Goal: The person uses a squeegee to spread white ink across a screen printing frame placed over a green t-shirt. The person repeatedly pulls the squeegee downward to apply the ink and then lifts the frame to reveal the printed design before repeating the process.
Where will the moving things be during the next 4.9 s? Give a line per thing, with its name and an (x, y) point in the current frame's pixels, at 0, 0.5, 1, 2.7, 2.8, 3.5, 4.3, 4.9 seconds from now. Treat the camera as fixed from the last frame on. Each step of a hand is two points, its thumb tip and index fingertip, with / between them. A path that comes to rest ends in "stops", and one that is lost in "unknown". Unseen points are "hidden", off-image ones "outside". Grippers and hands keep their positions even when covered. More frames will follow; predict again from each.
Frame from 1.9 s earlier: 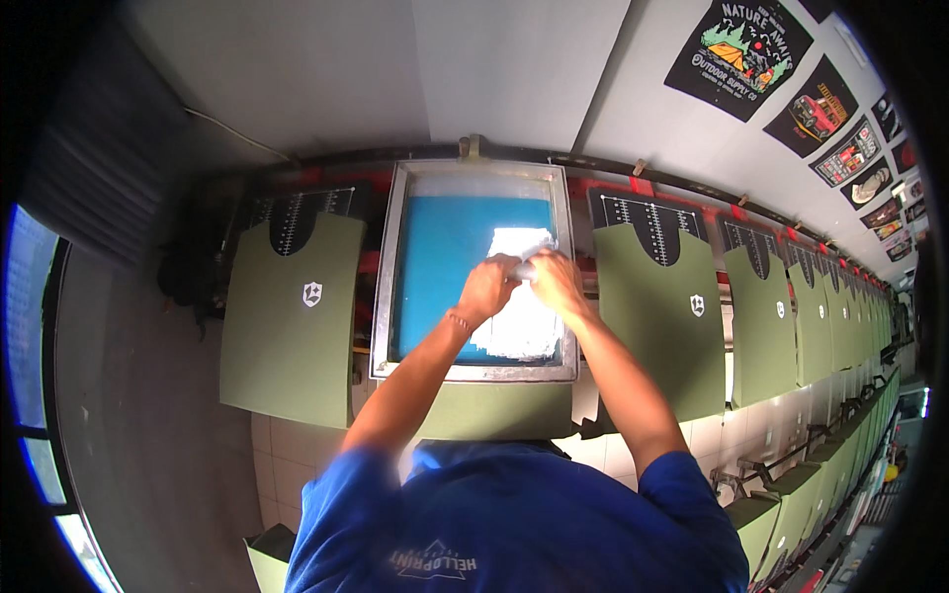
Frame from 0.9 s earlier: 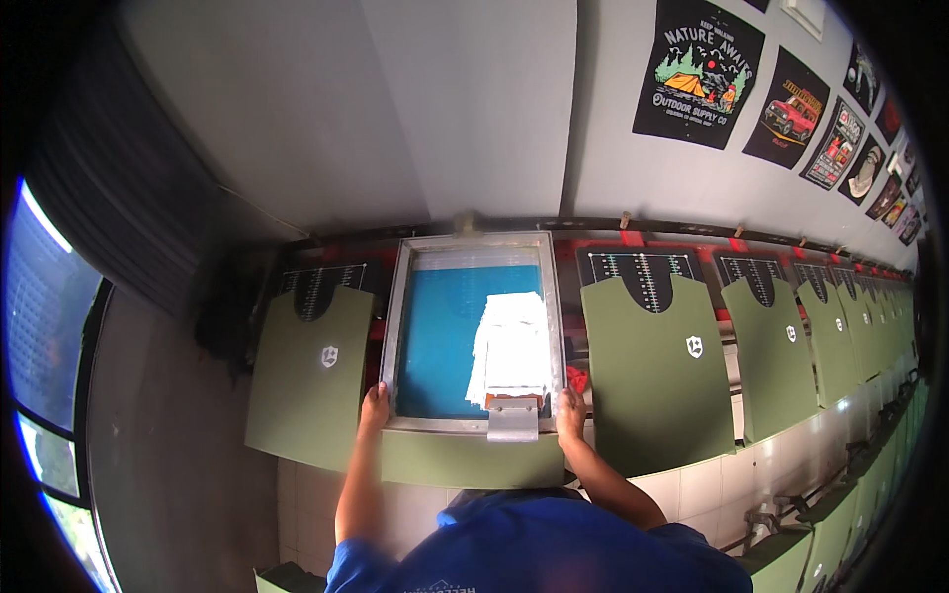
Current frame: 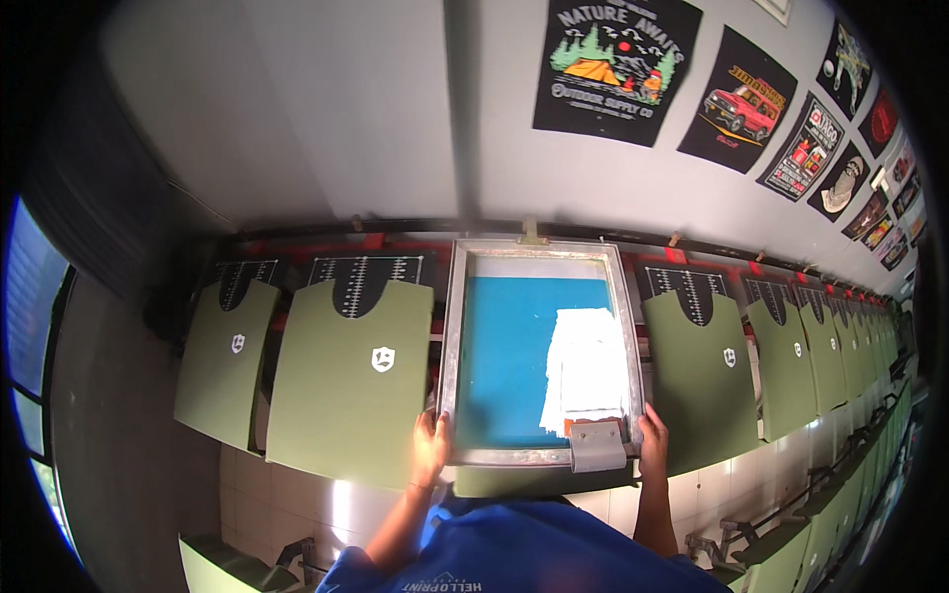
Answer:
metal-handled squeegee: (596, 443) (596, 443) (596, 443) (584, 324) (583, 324) (578, 357) (570, 340) (565, 367)
left hand: (440, 415)/(435, 413) (452, 391)/(438, 390) (426, 390)/(432, 394) (576, 438)/(585, 450) (576, 438)/(585, 451) (582, 370)/(586, 356) (587, 354)/(592, 340) (579, 374)/(587, 358)
right hand: (638, 419)/(640, 404) (640, 394)/(642, 381) (631, 398)/(631, 392) (603, 331)/(600, 324) (602, 329)/(598, 322) (601, 363)/(597, 359) (603, 348)/(599, 345) (598, 366)/(594, 360)

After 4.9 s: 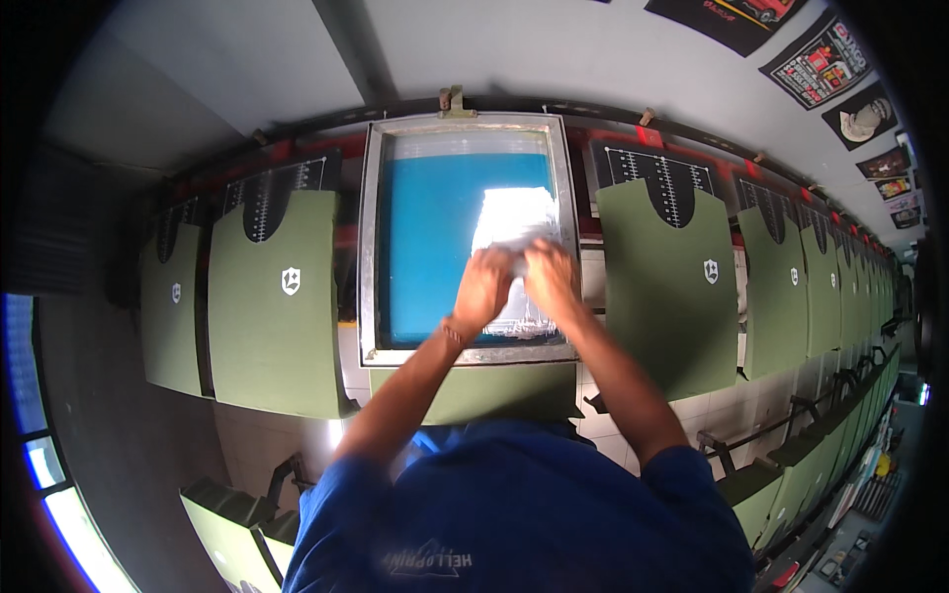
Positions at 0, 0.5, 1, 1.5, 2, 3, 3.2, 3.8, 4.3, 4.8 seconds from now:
aluminium screen printing frame with blue mesh: (467, 236) (467, 236) (467, 236) (469, 232) (628, 252) (664, 236) (659, 236) (670, 240) stops
metal-handled squeegee: (519, 256) (514, 309) (654, 324) (654, 324) (654, 324) (654, 324) (654, 324) (654, 324) (676, 318) (675, 222)
left hand: (509, 278)/(517, 258) (504, 346)/(513, 322) (418, 315)/(402, 297) (351, 302)/(355, 314) (515, 321)/(507, 319) (554, 298)/(556, 299) (549, 304)/(554, 306) (597, 306)/(587, 301) (690, 353)/(694, 363) (685, 341)/(689, 352)
right hand: (534, 268)/(529, 261) (535, 335)/(528, 318) (571, 316)/(583, 301) (575, 302)/(568, 305) (708, 327)/(699, 337) (731, 297)/(722, 295) (725, 298)/(717, 298) (725, 295)/(721, 292) (712, 339)/(710, 318) (713, 235)/(709, 224)

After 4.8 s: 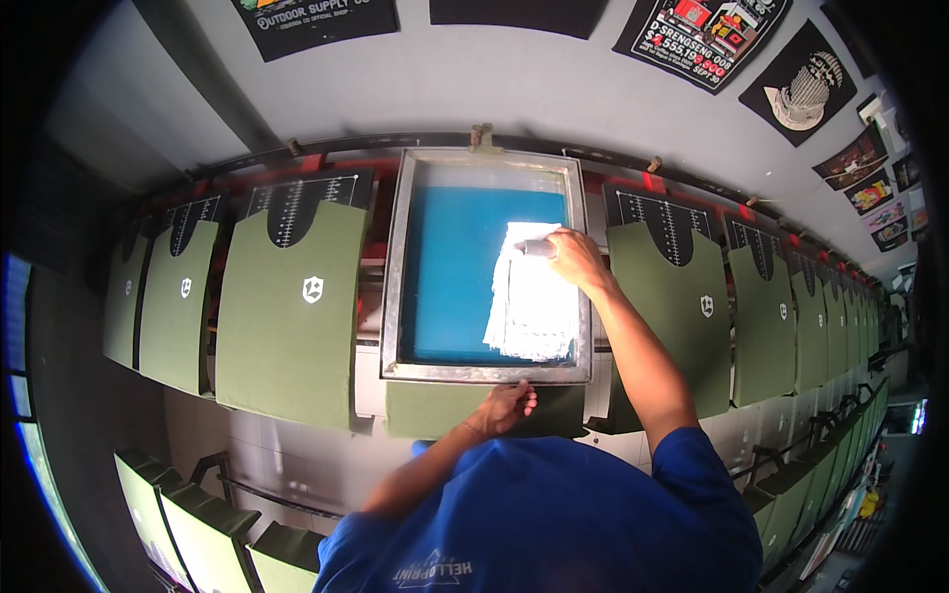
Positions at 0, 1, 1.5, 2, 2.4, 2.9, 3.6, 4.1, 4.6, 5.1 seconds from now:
aluminium screen printing frame with blue mesh: (489, 261) (490, 261) (490, 261) (490, 261) (490, 261) (490, 261) (488, 256) (562, 268) (679, 281) (670, 273)
metal-handled squeegee: (538, 248) (536, 274) (534, 264) (530, 366) (532, 251) (527, 348) (710, 356) stops
left hand: (525, 378)/(532, 391) (537, 296)/(541, 280) (538, 280)/(538, 266) (523, 384)/(532, 363) (534, 268)/(535, 256) (524, 382)/(530, 361) (381, 316)/(382, 328) (447, 343)/(449, 345) (592, 335)/(582, 334) (580, 326)/(572, 325)
right hand: (554, 255)/(551, 243) (556, 288)/(551, 282) (553, 274)/(549, 272) (544, 377)/(539, 363) (551, 260)/(545, 259) (545, 377)/(539, 355) (573, 333)/(567, 342) (646, 346)/(638, 342) (730, 342)/(722, 350) (728, 329)/(718, 329)

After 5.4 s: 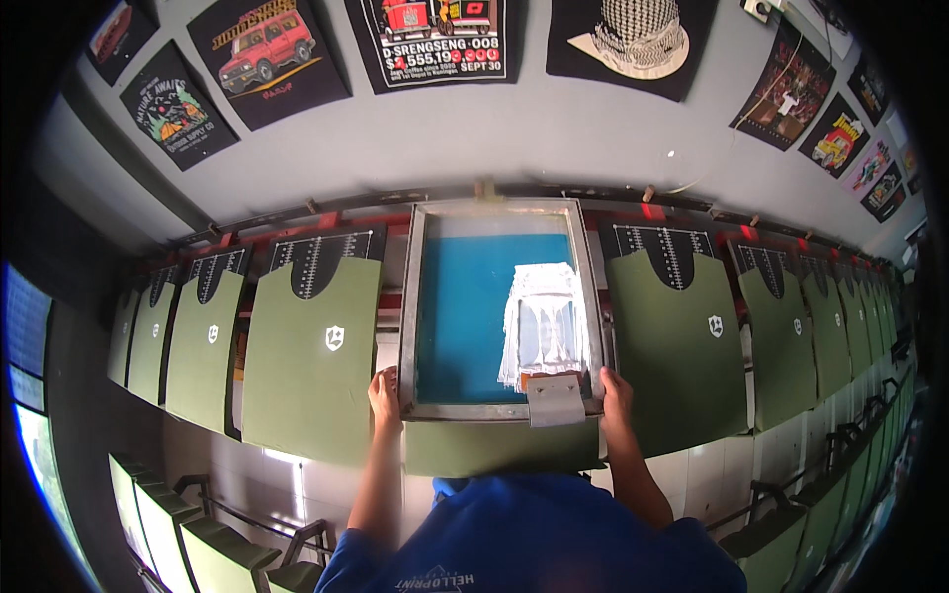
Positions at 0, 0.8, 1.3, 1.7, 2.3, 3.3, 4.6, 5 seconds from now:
metal-handled squeegee: (555, 399) (553, 398) (547, 304) (548, 376) (548, 300) (546, 407) (725, 378) (725, 378)
left hand: (382, 369)/(397, 369) (533, 430)/(535, 440) (544, 413)/(554, 424) (546, 423)/(549, 438) (544, 315)/(545, 301) (532, 424)/(541, 405) (418, 371)/(402, 359) (402, 369)/(402, 375)
right hand: (605, 368)/(599, 370) (561, 422)/(563, 395) (567, 310)/(563, 303) (565, 387)/(562, 373) (562, 308)/(556, 305) (562, 416)/(552, 402) (587, 380)/(594, 365) (592, 371)/(590, 362)

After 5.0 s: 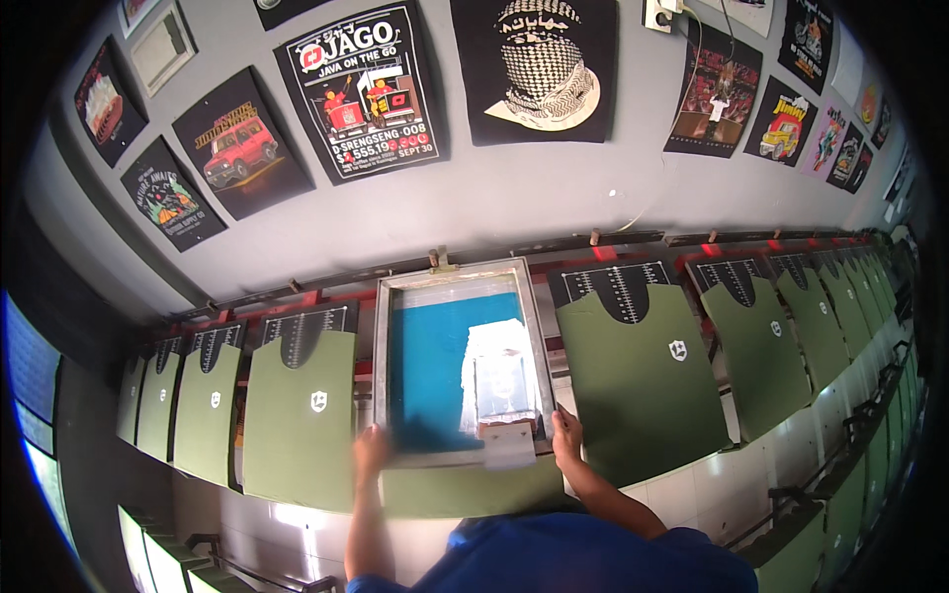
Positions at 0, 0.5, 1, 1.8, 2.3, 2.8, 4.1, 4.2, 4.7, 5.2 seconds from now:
aluminium screen printing frame with blue mesh: (461, 359) (561, 359) (633, 335) (620, 337) stops
metal-handled squeegee: (507, 443) (507, 443) (507, 443) (507, 443) (507, 443) (683, 391) (665, 321) (673, 326) (664, 332) (676, 410)
left hand: (377, 427)/(379, 433) (469, 435)/(472, 440) (560, 405)/(555, 411) (546, 411)/(544, 417) (599, 407)/(590, 400) (676, 422)/(682, 430) (667, 340)/(665, 330) (676, 339)/(675, 327) (667, 345)/(666, 332) (677, 430)/(679, 408)
right hand: (554, 412)/(554, 404) (665, 410)/(663, 403) (714, 374)/(709, 371) (706, 373)/(700, 371) (709, 372)/(711, 366) (694, 401)/(689, 386) (674, 329)/(669, 327) (676, 328)/(671, 328) (673, 335)/(667, 333) (692, 415)/(685, 404)

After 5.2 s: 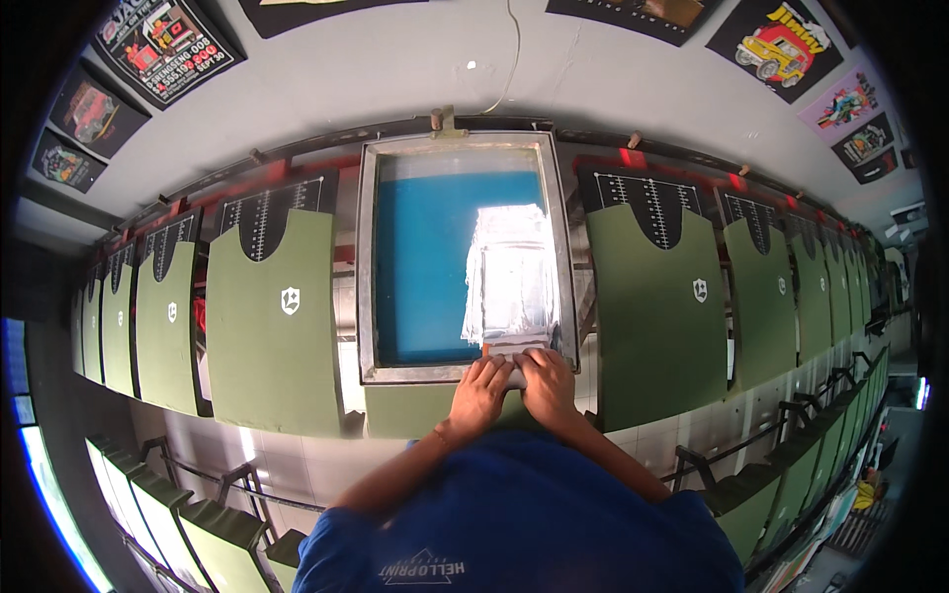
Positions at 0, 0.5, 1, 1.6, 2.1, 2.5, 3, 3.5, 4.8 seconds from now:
aluminium screen printing frame with blue mesh: (466, 254) (466, 254) (466, 254) (460, 243) (528, 263) (666, 269) (668, 259) (652, 260) (651, 260)
metal-handled squeegee: (515, 360) (515, 236) (507, 337) (698, 346) (698, 346) (698, 346) (698, 346) (698, 346) (695, 267)
left hand: (501, 389)/(508, 364) (514, 258)/(514, 243) (508, 383)/(511, 358) (359, 315)/(360, 305) (412, 345)/(409, 337) (577, 331)/(560, 324) (590, 320)/(571, 310) (545, 333)/(550, 329) (676, 357)/(680, 368)
right hand: (530, 377)/(520, 360) (534, 246)/(526, 244) (518, 381)/(518, 354) (559, 316)/(555, 314) (629, 341)/(618, 338) (730, 334)/(727, 350) (728, 315)/(723, 324) (717, 317)/(710, 327) (712, 271)/(705, 264)

